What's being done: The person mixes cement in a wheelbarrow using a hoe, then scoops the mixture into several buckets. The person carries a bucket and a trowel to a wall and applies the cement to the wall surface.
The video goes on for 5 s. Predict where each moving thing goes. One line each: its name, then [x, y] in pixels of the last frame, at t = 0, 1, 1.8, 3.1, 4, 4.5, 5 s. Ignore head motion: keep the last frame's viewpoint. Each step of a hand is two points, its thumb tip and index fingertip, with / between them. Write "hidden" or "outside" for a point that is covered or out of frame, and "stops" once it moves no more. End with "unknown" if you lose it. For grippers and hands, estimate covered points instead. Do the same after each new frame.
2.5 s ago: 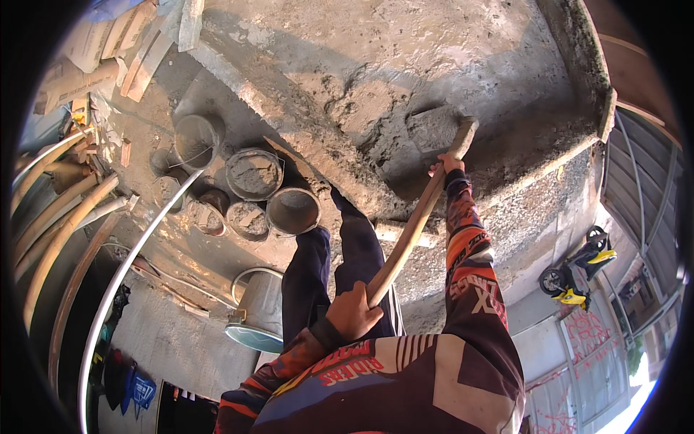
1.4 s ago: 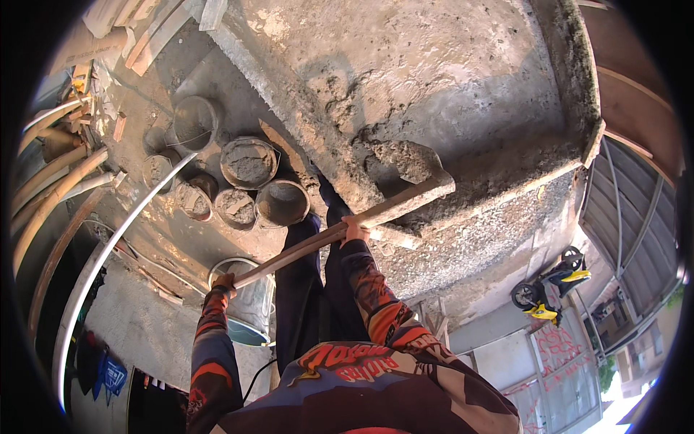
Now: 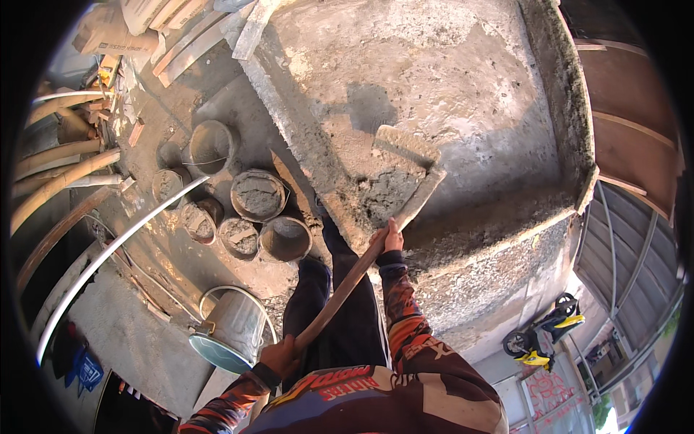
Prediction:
wooden-handled hoe: [388, 232] [408, 247] [377, 254] [348, 265] [411, 238] [396, 246] [429, 267]
left hand: [300, 355]/[291, 343] [298, 347]/[292, 329] [268, 346]/[267, 335] [225, 319]/[223, 310] [330, 310]/[317, 300] [366, 351]/[348, 352] [401, 395]/[421, 367]
right hand: [393, 218]/[386, 226] [411, 227]/[408, 233] [379, 237]/[389, 242] [361, 250]/[378, 262] [433, 214]/[437, 223] [402, 217]/[402, 221] [432, 217]/[431, 224]

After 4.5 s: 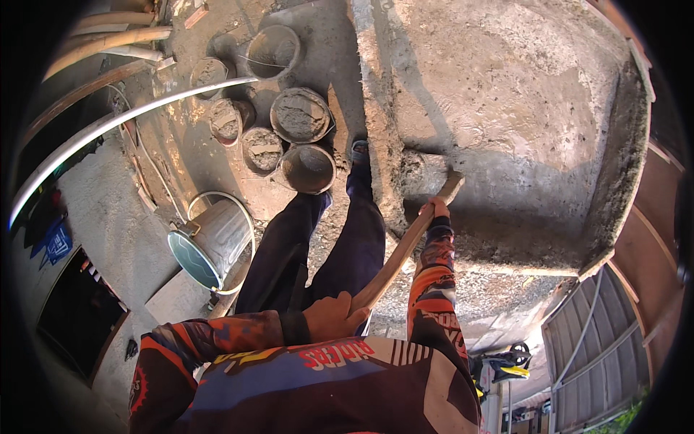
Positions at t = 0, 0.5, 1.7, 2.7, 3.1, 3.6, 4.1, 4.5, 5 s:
wooden-handled hoe: [423, 221] [452, 255] [190, 245] [234, 210] [268, 216] [415, 222] [439, 188] [424, 210] [461, 248]
left hand: [365, 315]/[343, 308] [404, 376]/[430, 352] [168, 347]/[172, 325] [239, 299]/[238, 295] [218, 300]/[216, 290] [272, 260]/[269, 248] [371, 277]/[357, 261] [352, 327]/[356, 275] [383, 361]/[396, 317]
right hand: [431, 196]/[429, 201] [462, 210]/[457, 216] [233, 176]/[241, 178] [236, 201]/[243, 195] [226, 240]/[227, 235] [439, 206]/[435, 206] [453, 158]/[458, 165] [430, 170]/[426, 174] [469, 214]/[466, 219]

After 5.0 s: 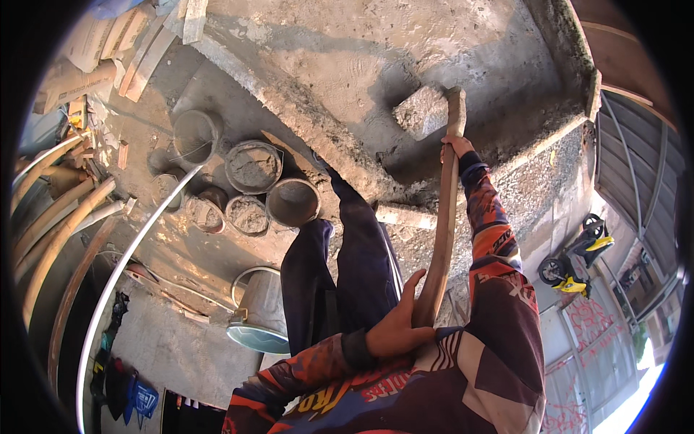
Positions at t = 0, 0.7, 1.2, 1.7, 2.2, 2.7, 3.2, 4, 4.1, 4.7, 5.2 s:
wooden-handled hoe: [449, 174] [419, 187] [448, 173] [238, 261] [177, 275] [243, 228] [230, 235] [265, 260] [274, 253] [394, 222] [414, 167]
left hand: [434, 333]/[424, 282] [411, 304]/[411, 277] outside/[467, 407] outside [207, 423]/[200, 404] [311, 308]/[309, 304] [285, 324]/[283, 320] [293, 377]/[273, 369] [285, 381]/[269, 372] [342, 382]/[319, 367] [384, 344]/[369, 315]
right hand: [443, 138]/[444, 144] [409, 154]/[410, 160] [432, 137]/[432, 144] [219, 205]/[229, 204] [169, 269]/[173, 265] [226, 268]/[221, 255] [219, 259]/[220, 248] [248, 324]/[247, 320] [253, 315]/[254, 310] [372, 253]/[369, 250] [401, 179]/[403, 182]

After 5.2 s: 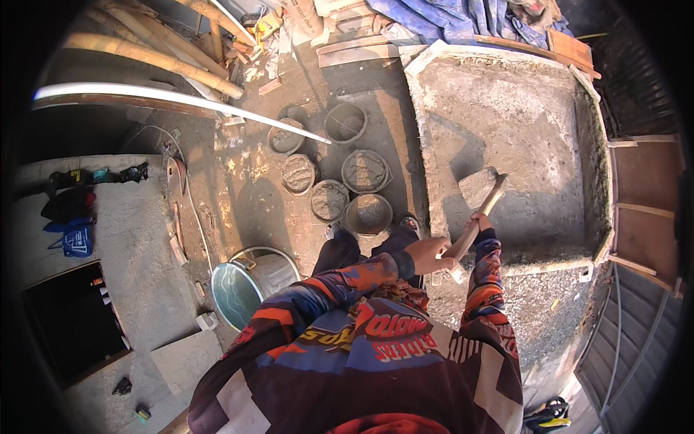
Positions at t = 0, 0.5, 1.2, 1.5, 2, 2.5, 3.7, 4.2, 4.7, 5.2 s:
wooden-handled hoe: [479, 217] [507, 177] [498, 171] stops
wide bucket full of mortar: [365, 171] [365, 171] [365, 171] [365, 171] [365, 171] [365, 171] [364, 175] [327, 168] [275, 186] [262, 160]
left hand: [449, 261]/[443, 245] [344, 235]/[341, 227] [246, 262]/[249, 260] [230, 250]/[232, 248] [196, 175]/[199, 175] [209, 127]/[211, 128] [212, 175]/[214, 170] [240, 158]/[242, 157] [297, 132]/[307, 129] [254, 137]/[255, 136]
right hand: [473, 214]/[472, 218] [546, 197]/[552, 193] [338, 270]/[341, 271] [321, 250]/[323, 257] [259, 164]/[262, 167] [260, 195]/[264, 196] [365, 166]/[369, 173] [311, 166]/[307, 172] [252, 179]/[254, 184] [235, 146]/[238, 153]

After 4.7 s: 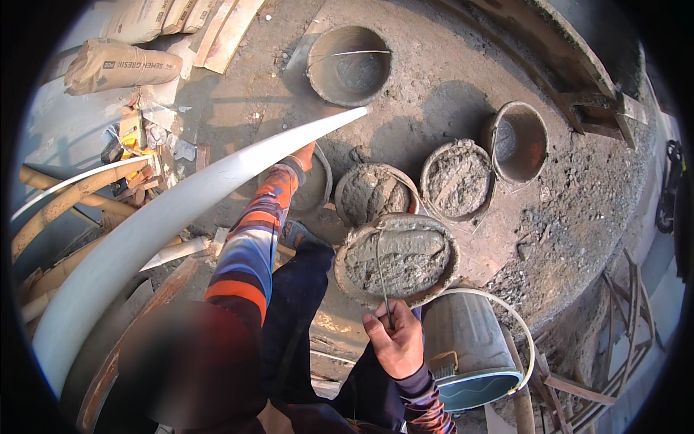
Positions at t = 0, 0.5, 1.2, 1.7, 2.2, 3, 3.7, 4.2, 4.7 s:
wide bucket full of mortar: [397, 260] [319, 252] [307, 131] [329, 125] [329, 125] [329, 125] hidden hidden hidden
gray bucket partly filled with mortar: [308, 181] [281, 190] [246, 221] [211, 235] [180, 267] [166, 231] [112, 147] [108, 134] [101, 93]
left hand: [304, 152]/[310, 132] [260, 231]/[258, 226] [235, 246]/[227, 246] [197, 277]/[190, 257] [179, 308]/[173, 288] [141, 238]/[147, 246] [89, 159]/[91, 167] [79, 148]/[82, 148] [72, 120]/[76, 115]
right hand: [368, 320]/[382, 320] [249, 306]/[273, 305] [258, 173]/[271, 161] [210, 277]/[217, 268] [165, 321]/[166, 304] [228, 78]/[239, 72] outside unknown

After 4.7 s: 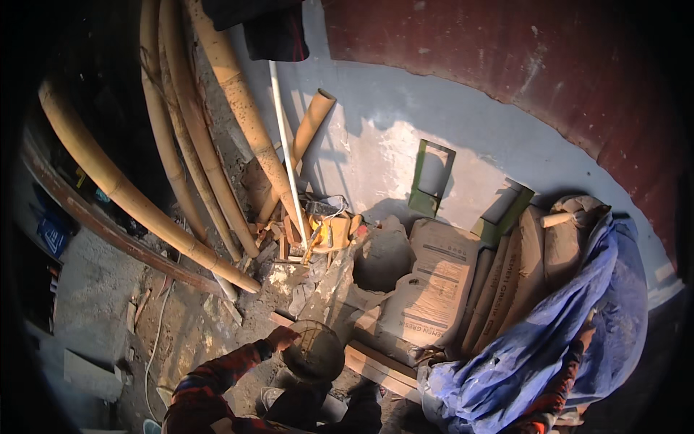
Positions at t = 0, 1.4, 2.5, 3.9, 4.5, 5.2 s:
gray bucket partly filled with mortar: [313, 350] [163, 372] [135, 307] [162, 180] [153, 166] [147, 154]
steel trowel with pale handle: hidden [187, 279] [179, 223] [190, 144] [168, 123] [159, 122]
left hand: [295, 341]/[301, 337] [147, 378]/[155, 383] [125, 308]/[128, 311] [152, 184]/[156, 185] [146, 169]/[149, 170] [141, 157]/[144, 157]
right hand: [589, 317]/[586, 329] [218, 286]/[220, 282] [186, 244]/[190, 246] [198, 151]/[199, 151] [171, 130]/[174, 130] [163, 126]/[164, 125]

